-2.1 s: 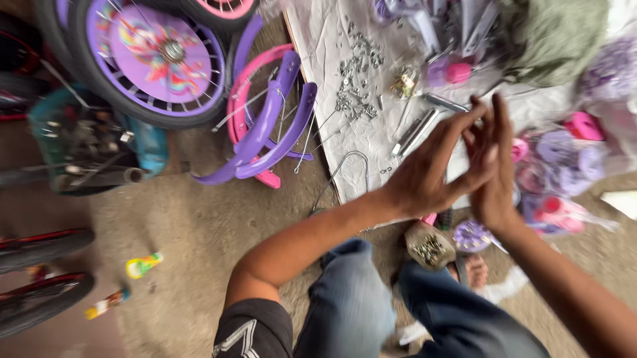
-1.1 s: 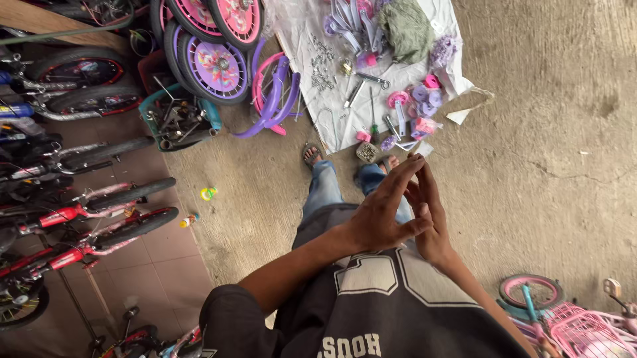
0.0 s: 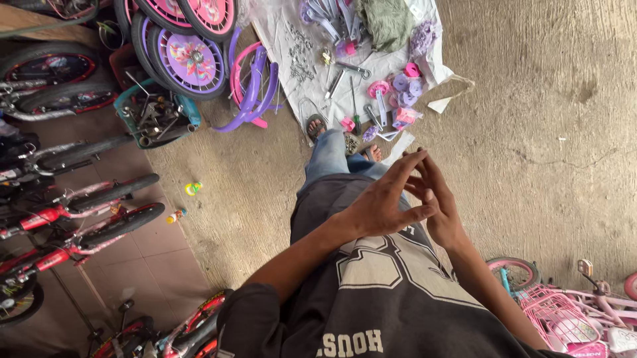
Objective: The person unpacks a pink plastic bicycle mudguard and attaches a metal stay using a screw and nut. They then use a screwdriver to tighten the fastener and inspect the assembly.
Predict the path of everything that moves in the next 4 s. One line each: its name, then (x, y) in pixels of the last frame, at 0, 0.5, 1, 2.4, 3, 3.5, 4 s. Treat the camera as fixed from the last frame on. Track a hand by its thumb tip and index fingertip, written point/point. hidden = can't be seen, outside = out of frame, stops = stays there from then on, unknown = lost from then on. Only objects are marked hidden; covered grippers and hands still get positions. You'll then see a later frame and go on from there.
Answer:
long pink plastic mudguard: hidden hidden hidden outside outside (352, 22) (323, 131)
clear plastic sleeve: hidden hidden hidden outside outside (334, 18) (311, 126)
left hand: (433, 211)/(422, 150) (347, 132)/(341, 79) (352, 18)/outside outside outside (271, 94)/(270, 97) (290, 139)/(282, 137)
right hand: (429, 194)/(424, 152) (342, 121)/(350, 88) (348, 17)/(357, 1) outside outside (373, 60)/(380, 69) (390, 146)/(392, 153)

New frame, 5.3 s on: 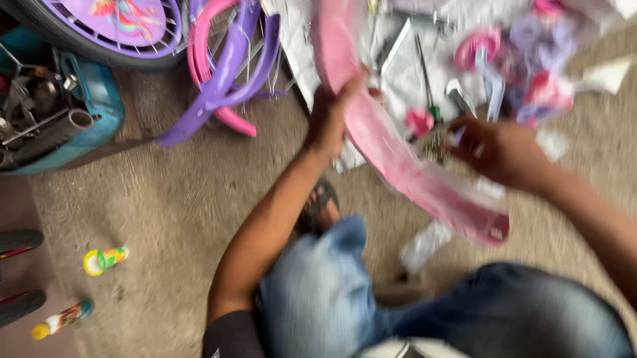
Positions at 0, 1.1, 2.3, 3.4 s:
long pink plastic mudguard: (373, 139) (348, 156) (400, 170) (383, 219)
short pink plastic mudguard: hidden hidden (439, 215) (370, 194)
clear plastic sleeve: (388, 134) (362, 150) (281, 153) (234, 199)
left hand: (366, 78)/(373, 70) (326, 114)/(340, 95) (206, 113)/(178, 99) (338, 177)/(306, 155)
right hand: (450, 150)/(452, 128) (449, 200)/(451, 197) (550, 187)/(545, 186) (498, 208)/(489, 207)

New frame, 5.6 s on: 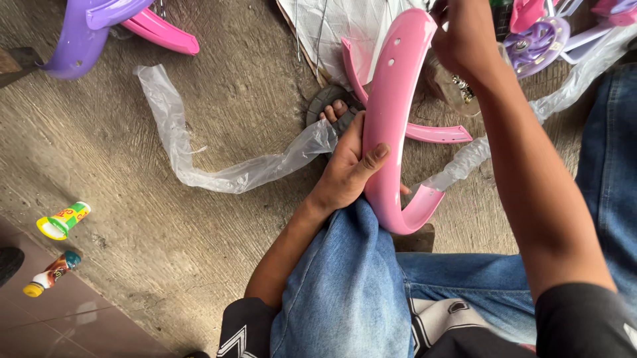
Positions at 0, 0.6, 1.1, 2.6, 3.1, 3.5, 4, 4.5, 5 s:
long pink plastic mudguard: (386, 139) (316, 185) (380, 203) (305, 196) (282, 207) (278, 214) (285, 174) (283, 174) (273, 172)
clear plastic tub of screws: (453, 85) (453, 85) (453, 85) (453, 85) (453, 85) (453, 85) (459, 106) (447, 109) (451, 108)
small metal stay bracket: hidden (412, 172) hidden (407, 167) (379, 167) (386, 144) (423, 177) (423, 177) (417, 178)
left hand: (385, 148)/(394, 119) (347, 223)/(297, 77) (418, 182)/(411, 40) (410, 175)/(389, 132) (378, 176)/(358, 149) (387, 156)/(363, 132) (418, 184)/(404, 164) (419, 183)/(407, 161) (413, 185)/(401, 163)
right hand: (432, 13)/(436, 13) (410, 181)/(404, 172) (397, 156)/(390, 153) (416, 161)/(431, 152) (407, 149)/(420, 131) (453, 130)/(478, 99) (462, 138)/(455, 130) (445, 144)/(457, 106) (432, 158)/(439, 121)

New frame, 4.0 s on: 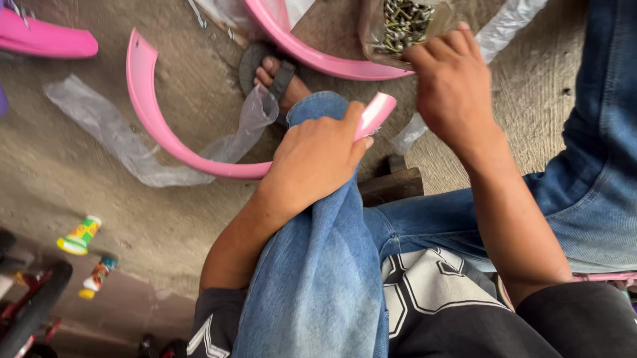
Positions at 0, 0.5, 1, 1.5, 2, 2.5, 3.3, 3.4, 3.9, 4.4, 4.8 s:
long pink plastic mudguard: (214, 168) (212, 169) (203, 169) (201, 168) (202, 169) (201, 171) (205, 184) (203, 183) (211, 174) stops
clear plastic tub of screws: (403, 28) (392, 37) (397, 33) (380, 38) (395, 36) (397, 39) (395, 51) stops
small metal stay bracket: (374, 130) (374, 130) (367, 133) (367, 131) (368, 131) (366, 132) (351, 134) (354, 133) (370, 129) (368, 129) (367, 113)
left hand: (370, 139)/(351, 120) (369, 138)/(353, 116) (363, 142)/(347, 119) (362, 141)/(345, 117) (362, 141)/(346, 116) (360, 141)/(344, 118) (349, 143)/(330, 122) (351, 141)/(331, 121) (368, 137)/(347, 117) (364, 139)/(344, 118) (362, 124)/(340, 95)
right hand: (421, 66)/(410, 58) (406, 77)/(406, 26) (396, 96)/(393, 49) (397, 70)/(385, 6) (401, 91)/(404, 42) (400, 105)/(401, 53) (406, 112)/(407, 74) (433, 78)/(429, 55) (414, 40)/(407, 30) (420, 28)/(419, 20) (437, 74)/(437, 68)

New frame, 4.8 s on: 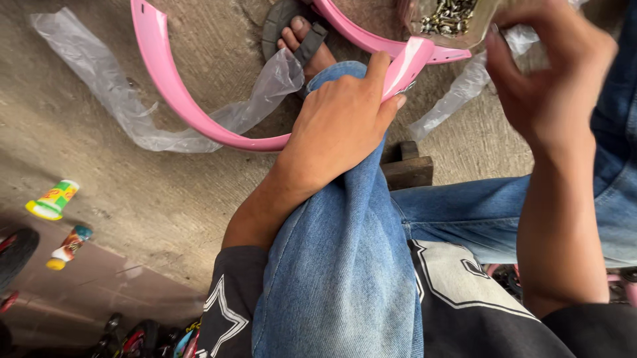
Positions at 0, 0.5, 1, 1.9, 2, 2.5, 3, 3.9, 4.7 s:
long pink plastic mudguard: (224, 136) (241, 139) (241, 144) (240, 146) stops
small metal stay bracket: (406, 87) (404, 86) (414, 91) (417, 91) (417, 90) (417, 92) (417, 91) (420, 85) (410, 109)
small silver screw: hidden (420, 92) (423, 98) (415, 108) (413, 109) (410, 108) (410, 107) (407, 99) (405, 115)
left hand: (400, 99)/(379, 65) (405, 94)/(383, 62) (409, 104)/(389, 59) (400, 114)/(392, 59) (400, 115)/(392, 61) (400, 118)/(394, 65) (401, 116)/(397, 56) (399, 110)/(397, 57) (405, 125)/(384, 85)
right hand: (485, 53)/(489, 46) (420, 95)/(434, 92) (424, 99)/(436, 102) (415, 111)/(427, 113) (417, 113)/(423, 114) (418, 118)/(419, 116) (416, 118)/(419, 113) (408, 114)/(412, 102) (433, 141)/(414, 121)

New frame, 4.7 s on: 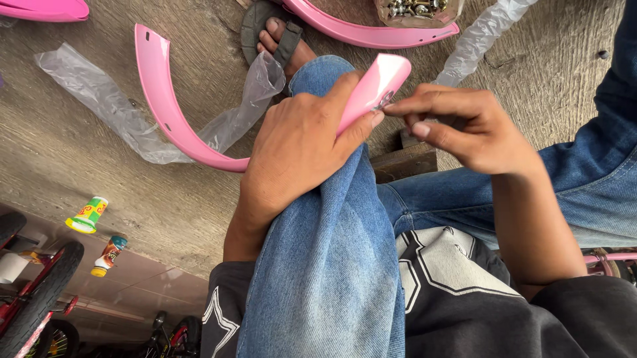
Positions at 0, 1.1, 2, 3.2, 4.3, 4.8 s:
clear plastic tub of screws: (418, 10) (418, 10) (420, 14) (398, 25) (398, 31) (383, 33)
small metal stay bracket: (385, 99) (386, 110) (387, 106) (385, 113) stops
left hand: (380, 117)/(358, 78) (381, 125)/(360, 91) (383, 121)/(364, 94) (382, 125)/(360, 99) stops
right hand: (415, 129)/(394, 111) (467, 33)/(465, 12) (368, 109)/(405, 28) (406, 65)/outside (430, 67)/(421, 23) (407, 37)/(394, 18)

